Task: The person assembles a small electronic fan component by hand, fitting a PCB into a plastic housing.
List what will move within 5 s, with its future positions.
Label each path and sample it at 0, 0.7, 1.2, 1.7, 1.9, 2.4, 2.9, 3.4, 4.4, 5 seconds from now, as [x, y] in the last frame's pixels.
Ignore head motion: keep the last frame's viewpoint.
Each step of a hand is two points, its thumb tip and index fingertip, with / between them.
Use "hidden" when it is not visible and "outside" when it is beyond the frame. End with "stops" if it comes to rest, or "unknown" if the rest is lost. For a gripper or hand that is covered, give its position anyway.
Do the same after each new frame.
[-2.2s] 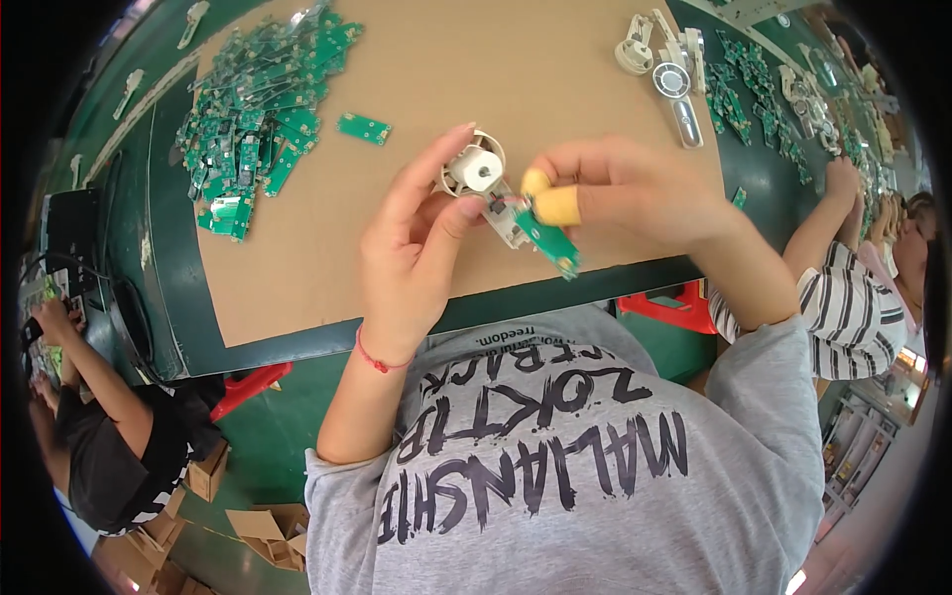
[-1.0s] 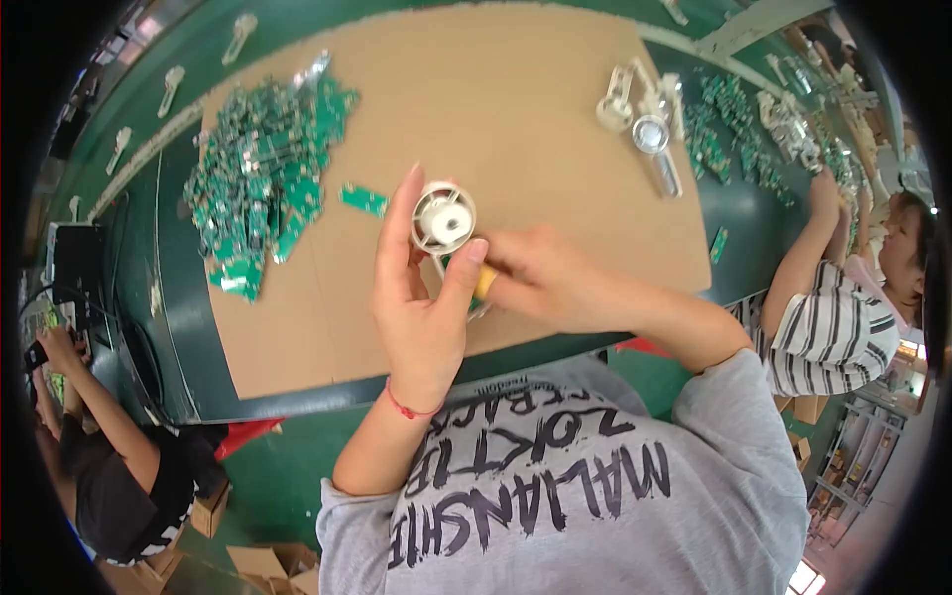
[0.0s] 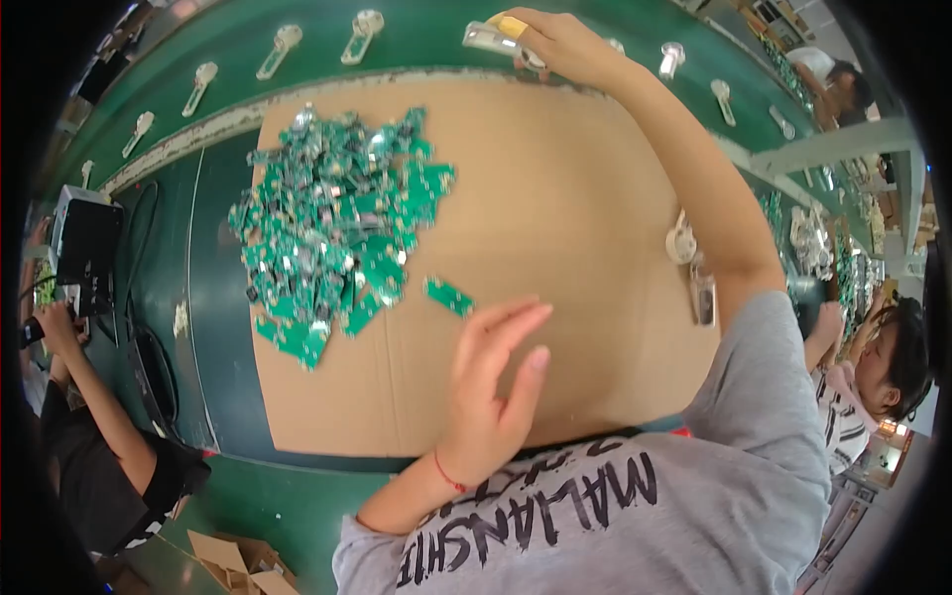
white plastic fan housing: [503, 43] [566, 386] [568, 420] [620, 473] [622, 480] [626, 509] [630, 516] [619, 512] [582, 486] [592, 429]
green circuit board: [449, 296] [449, 296] [452, 285] [553, 386] [557, 387] [570, 401] [569, 404] [558, 399] [545, 430] [576, 403]
left hand: [542, 354]/[545, 311] [518, 383]/[525, 375] [446, 282]/[462, 259] [553, 391]/[573, 379] [553, 391]/[574, 383] [555, 404]/[580, 404] [555, 407]/[581, 406] [536, 406]/[569, 404] [547, 385]/[578, 402] [562, 385]/[547, 311]
right hand: [519, 33]/[508, 36] [563, 349]/[558, 348] [560, 382]/[554, 375] [595, 410]/[583, 412] [592, 409]/[580, 417] [602, 429]/[588, 443] [601, 433]/[588, 447] [584, 427]/[570, 440] [571, 430]/[575, 427] [594, 388]/[581, 388]

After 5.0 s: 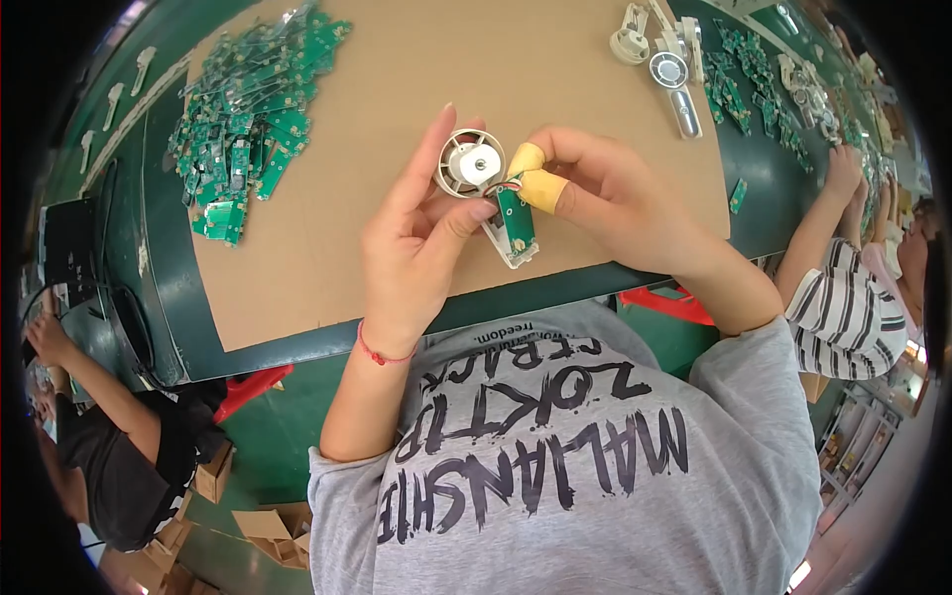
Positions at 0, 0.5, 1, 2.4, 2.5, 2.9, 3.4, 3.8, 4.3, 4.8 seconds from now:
white plastic fan housing: [485, 190] [486, 170] [443, 85] hidden hidden [185, 26] stops
green circuit board: [515, 220] [497, 216] [478, 175] hidden hidden hidden hidden hidden hidden hidden
white plastic fan housing: hidden hidden hidden [485, 146] [493, 162] [482, 200] [465, 226] [498, 252] [499, 270] [497, 289]
green circuit board: hidden hidden hidden [272, 175] [272, 175] [272, 175] [270, 165] [342, 187] [445, 211] [476, 215]
left hand: [484, 192]/[442, 109] [462, 170]/[434, 102] [434, 148]/[394, 81] [436, 180]/[431, 155] [446, 189]/[439, 166] [459, 211]/[453, 204] [270, 173]/[264, 149] [352, 198]/[343, 173] [466, 213]/[468, 181] [466, 223]/[462, 201]
right hand: [529, 190]/[515, 197] [514, 197]/[515, 173] [480, 179]/[470, 192] [500, 105]/[486, 121] [508, 121]/[494, 136] [503, 200]/[487, 172] [496, 227]/[487, 215] [509, 223]/[501, 211] [509, 224]/[499, 214] [507, 242]/[491, 231]

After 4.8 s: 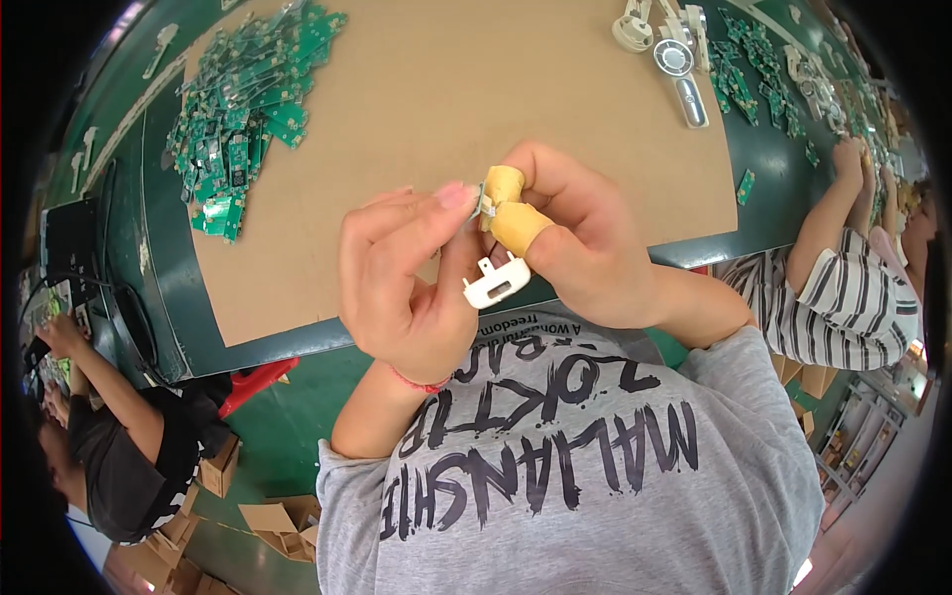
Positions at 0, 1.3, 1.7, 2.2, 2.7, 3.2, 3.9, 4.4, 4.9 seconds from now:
white plastic fan housing: [498, 281] [529, 300] [531, 306] [516, 297] [519, 295] [514, 295] [504, 295] [503, 279] [511, 299]
green circuit board: [478, 205] [469, 224] [460, 235] [453, 220] [459, 211] [430, 234] [431, 225] [427, 224] [440, 223]
left hand: [466, 213]/[461, 190] [462, 234]/[455, 219] [450, 241]/[443, 226] [443, 234]/[436, 220] [445, 227]/[443, 215] [451, 231]/[436, 214] [452, 223]/[426, 196] [445, 221]/[421, 198] [437, 236]/[426, 219]
right hand: [509, 233]/[492, 221] [506, 227]/[484, 242] [511, 236]/[489, 246] [498, 227]/[475, 242] [491, 230]/[470, 239] [478, 230]/[467, 233] [483, 230]/[473, 242] [476, 216]/[469, 238] [481, 227]/[468, 248]

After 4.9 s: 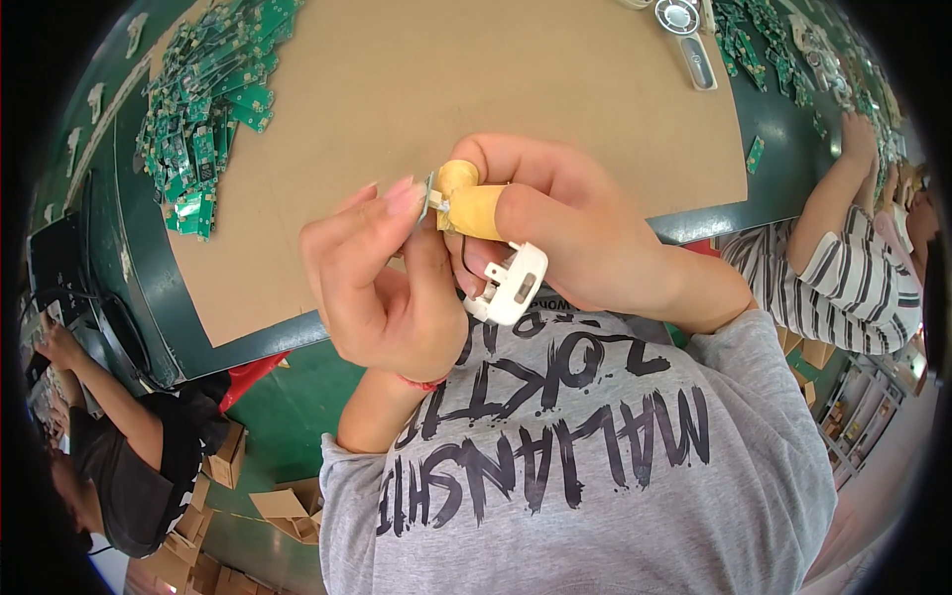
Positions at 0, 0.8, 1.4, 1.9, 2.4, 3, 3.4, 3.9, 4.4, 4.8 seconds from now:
white plastic fan housing: [509, 286] [501, 285] [486, 210] [492, 245] [473, 158] [459, 135] [450, 133] [298, 44] hidden hidden
green circuit board: [425, 198] [429, 192] [426, 176] [454, 204] [517, 197] [481, 191] [459, 164] [347, 86] outside outside
left hand: [422, 214]/[407, 198] [419, 210]/[409, 195] [446, 184]/[361, 129] [448, 171]/[518, 173] [472, 175]/[423, 87] [435, 142]/[397, 82] [422, 145]/[376, 88] [335, 83]/[246, 51] [161, 43]/[159, 30] unknown
right hand: [471, 203]/[456, 229] [462, 197]/[445, 215] [474, 169]/[460, 133] [527, 199]/[523, 179] [520, 150]/[496, 148] [489, 168]/[497, 123] [462, 160]/[467, 162] [376, 53]/[362, 77] outside unknown

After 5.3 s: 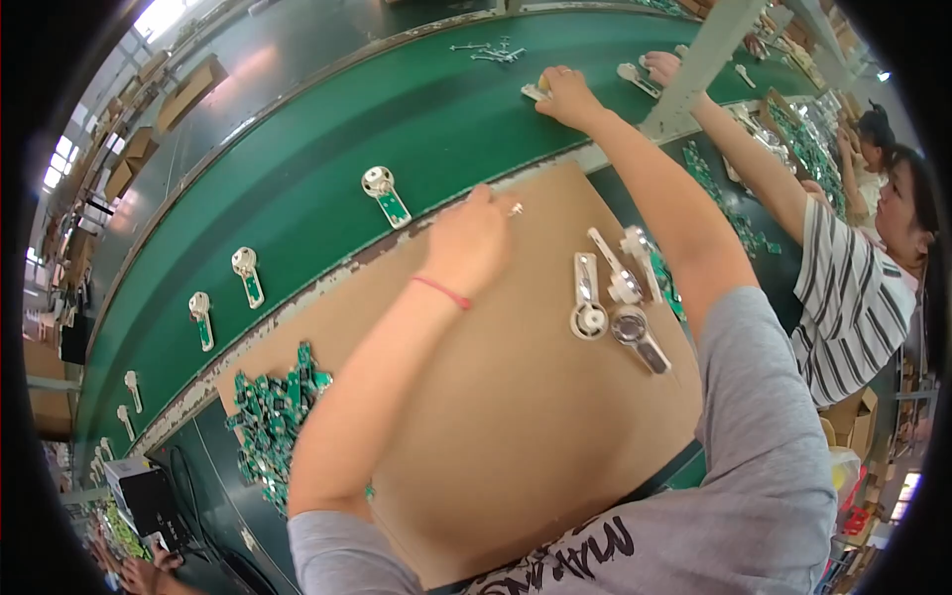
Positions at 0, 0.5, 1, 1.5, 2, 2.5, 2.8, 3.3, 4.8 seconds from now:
white plastic fan housing: [512, 210] [532, 269] [477, 475] [474, 526] [485, 508] [500, 517] [512, 524] [520, 520] [553, 564]
white plastic fan housing: [535, 92] [565, 220] [580, 269] stops
white plastic fan housing: [550, 79] [571, 239] [586, 273] stops
pile of green circuit boards: [274, 424] [274, 424] [274, 424] [274, 424] [274, 424] [310, 456] stops
left hand: [490, 223]/[503, 197] [523, 288]/[524, 265] [476, 451]/[452, 427] [494, 512]/[474, 493] [433, 473]/[397, 441] [429, 474]/[406, 441] [493, 516]/[483, 514] [493, 520]/[493, 517] [496, 523]/[493, 519]
right hand: [544, 96]/[546, 77] [600, 213]/[583, 209] [519, 467]/[506, 457] [516, 507]/[501, 503] [518, 493]/[507, 492] [534, 497]/[518, 498] [530, 499]/[514, 499] [527, 489]/[503, 487] [531, 525]/[519, 521]

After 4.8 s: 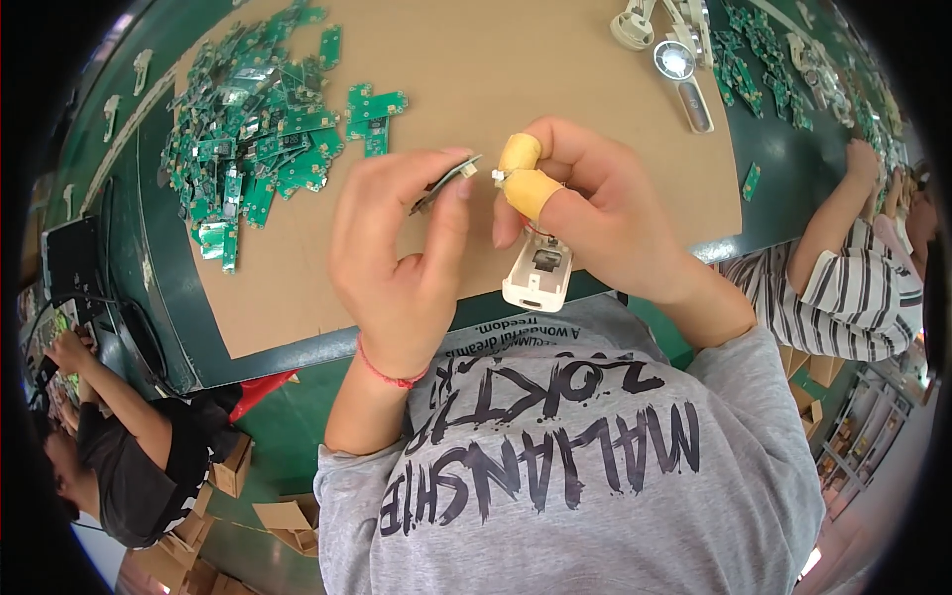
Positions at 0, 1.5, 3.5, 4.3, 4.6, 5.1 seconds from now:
white plastic fan housing: [540, 269] [496, 291] [468, 161] [455, 131] [394, 43] outside
green circuit board: [445, 183] [459, 182] [501, 216] [485, 175] [427, 71] outside
left hand: [458, 186]/[460, 159] [454, 198]/[449, 167] [464, 170]/[428, 92] [438, 135]/[400, 68] [395, 114]/[293, 86] [419, 176]/[378, 112]
right hand: [514, 196]/[496, 190] [488, 219]/[483, 186] [511, 184]/[498, 176] [484, 153]/[501, 131] [418, 53]/[430, 91] outside

